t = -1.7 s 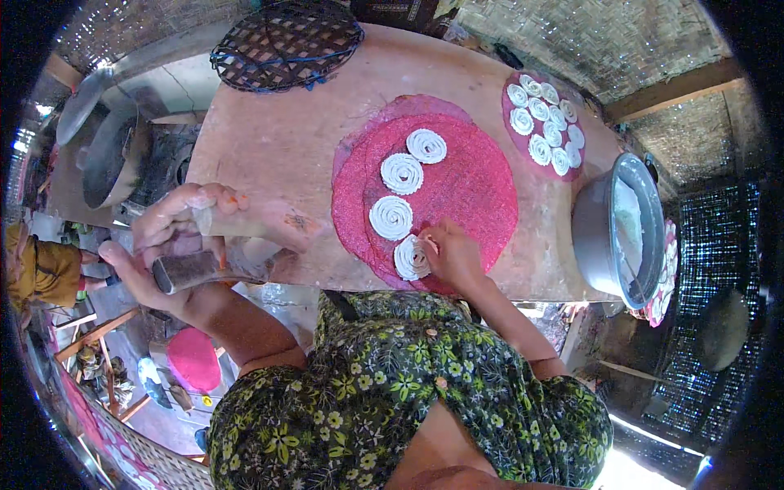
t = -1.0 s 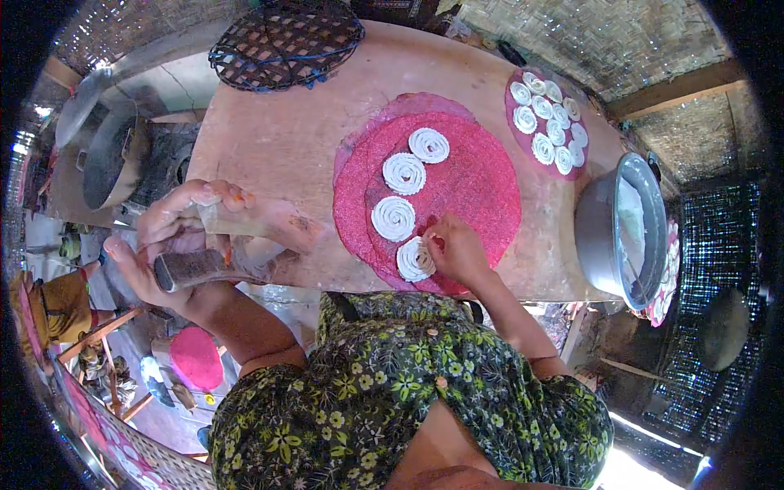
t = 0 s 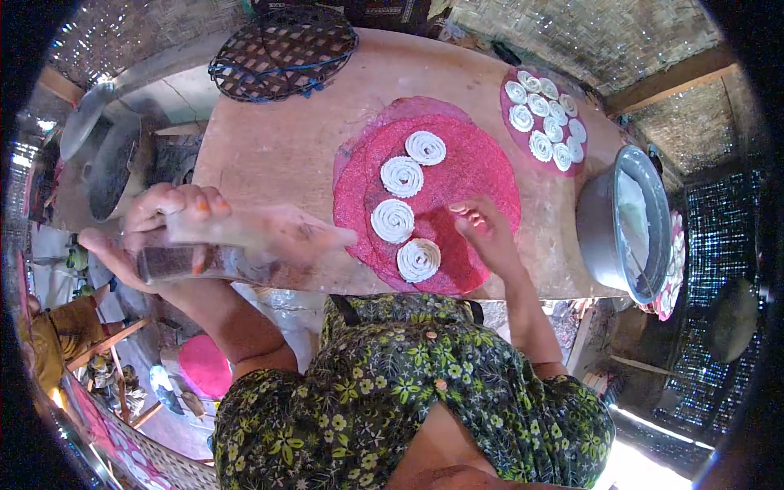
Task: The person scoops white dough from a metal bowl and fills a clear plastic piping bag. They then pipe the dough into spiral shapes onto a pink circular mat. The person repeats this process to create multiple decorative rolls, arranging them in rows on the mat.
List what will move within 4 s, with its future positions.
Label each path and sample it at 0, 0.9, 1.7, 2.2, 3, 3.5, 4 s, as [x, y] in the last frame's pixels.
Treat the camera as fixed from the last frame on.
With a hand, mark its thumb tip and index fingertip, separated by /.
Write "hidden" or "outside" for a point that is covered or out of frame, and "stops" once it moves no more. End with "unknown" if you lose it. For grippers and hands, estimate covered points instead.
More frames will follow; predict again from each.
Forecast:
wooden press handle with orange tube: [233, 263] [534, 263] [508, 261] [517, 256] [540, 270] [534, 255] [534, 234]
wooden press handle with white plunger: [263, 230] [588, 259] [545, 251] [550, 247] [568, 263] [558, 252] [558, 232]
left hand: [84, 234]/[183, 192] [579, 112]/[606, 149] [469, 119]/[516, 143] [484, 116]/[525, 144] [506, 172]/[508, 190] [477, 228]/[475, 226] [460, 223]/[453, 228]
right hand: [449, 234]/[449, 210] [594, 301]/[513, 298] [562, 289]/[526, 293] [558, 301]/[528, 309] [577, 331]/[551, 316] [563, 315]/[541, 310] [562, 298]/[535, 286]

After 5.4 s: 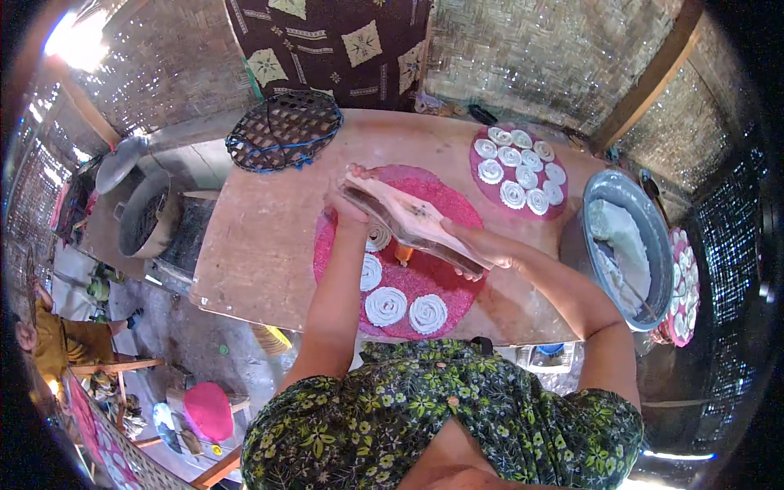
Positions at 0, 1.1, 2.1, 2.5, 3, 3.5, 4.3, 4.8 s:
wooden press handle with orange tube: [404, 235] [396, 233] [438, 246] [464, 236] [474, 237] [501, 232] [479, 239] [431, 311]
wooden press handle with white plunger: [414, 214] [407, 211] [459, 239] [486, 233] [495, 235] [522, 230] [500, 235] [449, 280]
left hand: [330, 170]/[350, 169] [310, 156]/[335, 161] [397, 232]/[403, 241] [404, 256]/[411, 253] [407, 237]/[417, 222] [399, 252]/[416, 254] [427, 201]/[421, 185] [445, 311]/[461, 283]
right hand: [449, 222]/[440, 257] [449, 226]/[455, 269] [484, 266]/[468, 291] [506, 261]/[484, 283] [516, 265]/[491, 284] [541, 259]/[505, 274] [523, 265]/[489, 282] [502, 279]/[505, 289]

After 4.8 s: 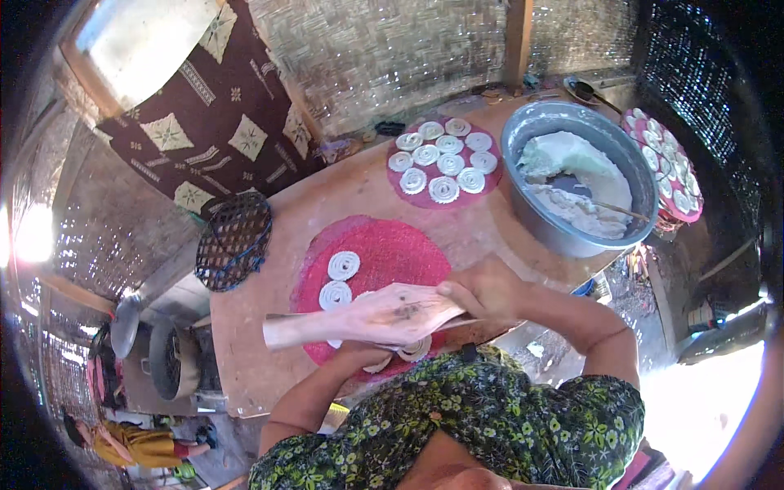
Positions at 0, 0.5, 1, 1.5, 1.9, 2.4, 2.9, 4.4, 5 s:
wooden press handle with orange tube: [398, 344] [401, 249] [372, 208] [230, 202] [156, 269] [292, 241] [333, 170] [295, 217] [326, 200]
wooden press handle with white plunger: [394, 314] [461, 251] [541, 170] [321, 215] [236, 286] hidden hidden hidden hidden
wooden spatula: [606, 206] [606, 206] [606, 206] [592, 206] [564, 273] [512, 228] [378, 164] [371, 211] [338, 162]
left hand: [418, 336]/[422, 304] [420, 300]/[432, 286] [379, 205]/[385, 190] [250, 202]/[252, 182] [184, 251]/[164, 245] [277, 247]/[266, 230] [366, 161]/[350, 154] [322, 222]/[297, 209] [324, 188]/[313, 189]
right hand: [441, 290]/[458, 293] [384, 361]/[357, 321] [637, 128]/[627, 128] [609, 217]/[610, 210] [616, 277]/[604, 261] [542, 264]/[536, 241] [426, 228]/[415, 193] [456, 222]/[415, 192] [418, 231]/[398, 199]

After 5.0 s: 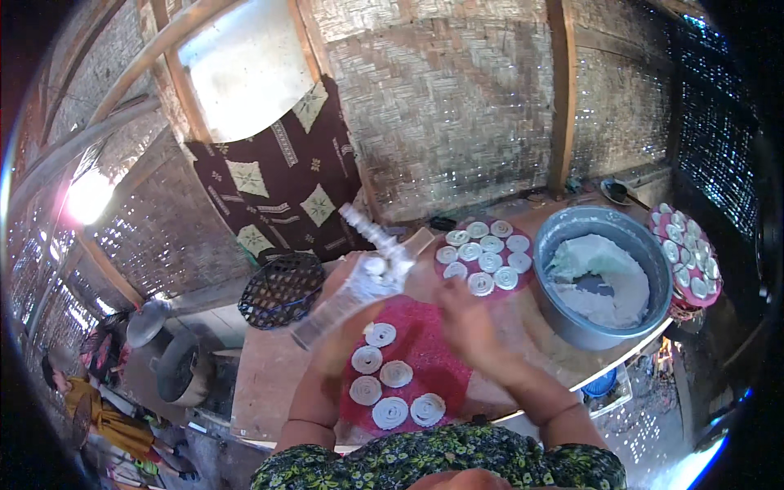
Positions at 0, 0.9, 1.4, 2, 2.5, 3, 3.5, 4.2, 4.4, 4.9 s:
wooden press handle with orange tube: [374, 277] [385, 256] [262, 294] [377, 358] [420, 390] [438, 416] [493, 372] [547, 366] [536, 366] [426, 383]
wooden press handle with white plunger: hidden hidden [375, 336] [469, 316] [495, 395] [481, 428] [553, 362] [582, 366] [574, 364] [468, 342]
wooden spatula: [390, 247] [435, 291] [602, 312] stops
left hand: [373, 267]/[365, 265] [403, 254]/[396, 247] [293, 290]/[297, 278] [395, 358]/[385, 344] [424, 424]/[432, 407] [421, 441]/[429, 424] [391, 371]/[397, 340] [325, 376]/[322, 371] [326, 332]/[323, 324] [340, 291]/[401, 239]
right hand: [445, 313]/[433, 284] [472, 335]/[464, 311] [551, 307]/[545, 301] [450, 338]/[452, 306] [474, 450]/[466, 367] [444, 466]/[474, 380] [507, 393]/[504, 350] [538, 377]/[527, 359] [538, 372]/[523, 355] [501, 367]/[453, 372]

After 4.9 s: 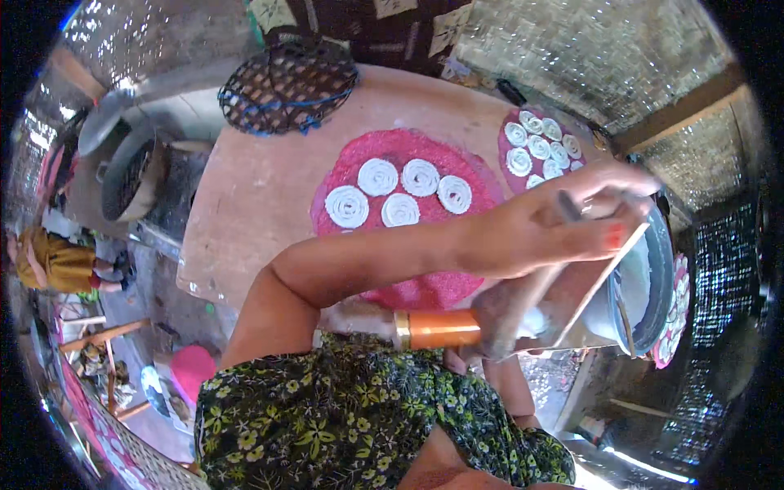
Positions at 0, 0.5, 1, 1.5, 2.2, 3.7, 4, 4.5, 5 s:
wooden press handle with orange tube: [500, 321] [448, 243] [430, 239] [431, 225] [480, 239] [461, 276] [451, 271] [459, 279] [449, 274]
wooden press handle with white plunger: [576, 306] [501, 225] [467, 214] [465, 207] [514, 233] [502, 271] [475, 257] [486, 268] [478, 262]
left hand: [624, 252]/[639, 174] [424, 90]/[476, 111] [356, 116]/[399, 117] [346, 98]/[394, 105] [424, 196]/[432, 203] [408, 119]/[470, 145] [401, 151]/[432, 168] [402, 144]/[431, 165] [402, 132]/[423, 155]
right hand: [539, 311]/[483, 279] [530, 271]/[461, 270] [504, 265]/[477, 269] [500, 266]/[479, 264] [518, 295]/[497, 282] [524, 303]/[479, 302] [497, 285]/[472, 309] [504, 301]/[487, 333] [495, 300]/[481, 325]

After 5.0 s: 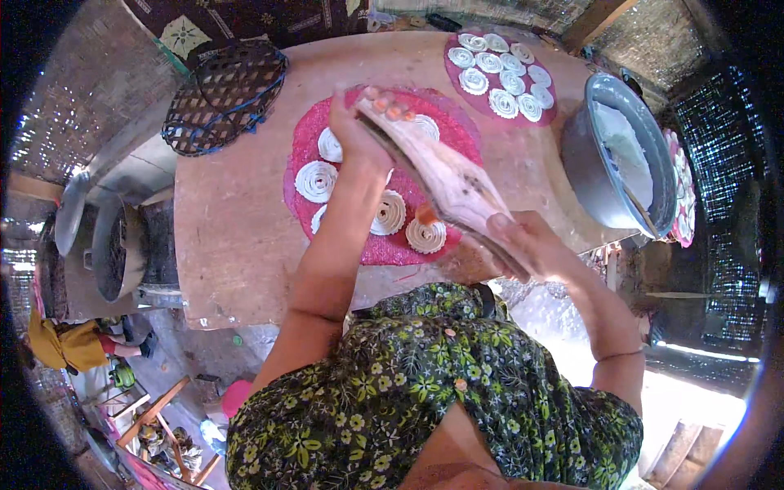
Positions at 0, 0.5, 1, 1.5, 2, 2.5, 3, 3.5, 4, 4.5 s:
wooden press handle with orange tube: [439, 208] [444, 210] [457, 203] [488, 196] [495, 197] [498, 200] [528, 220] [480, 270] [508, 346] [566, 317]
wooden press handle with white plunger: [463, 186] [467, 197] [479, 191] [511, 191] [517, 193] [521, 191] [548, 216] [503, 262] [517, 325] [604, 257]
left hand: [339, 90]/[368, 102] [382, 218]/[383, 216] [392, 245]/[395, 242] [408, 251]/[400, 237] [406, 231]/[403, 215] [380, 218]/[385, 209] [392, 250]/[400, 240] [476, 286]/[482, 266] [503, 357]/[526, 340] [556, 302]/[568, 298]
right hand: [495, 218]/[492, 251] [498, 225]/[477, 255] [502, 223]/[477, 244] [531, 222]/[497, 247] [537, 224]/[503, 246] [544, 229]/[518, 250] [564, 252]/[533, 271] [526, 307]/[493, 318] [555, 308]/[563, 299] [595, 279]/[600, 223]

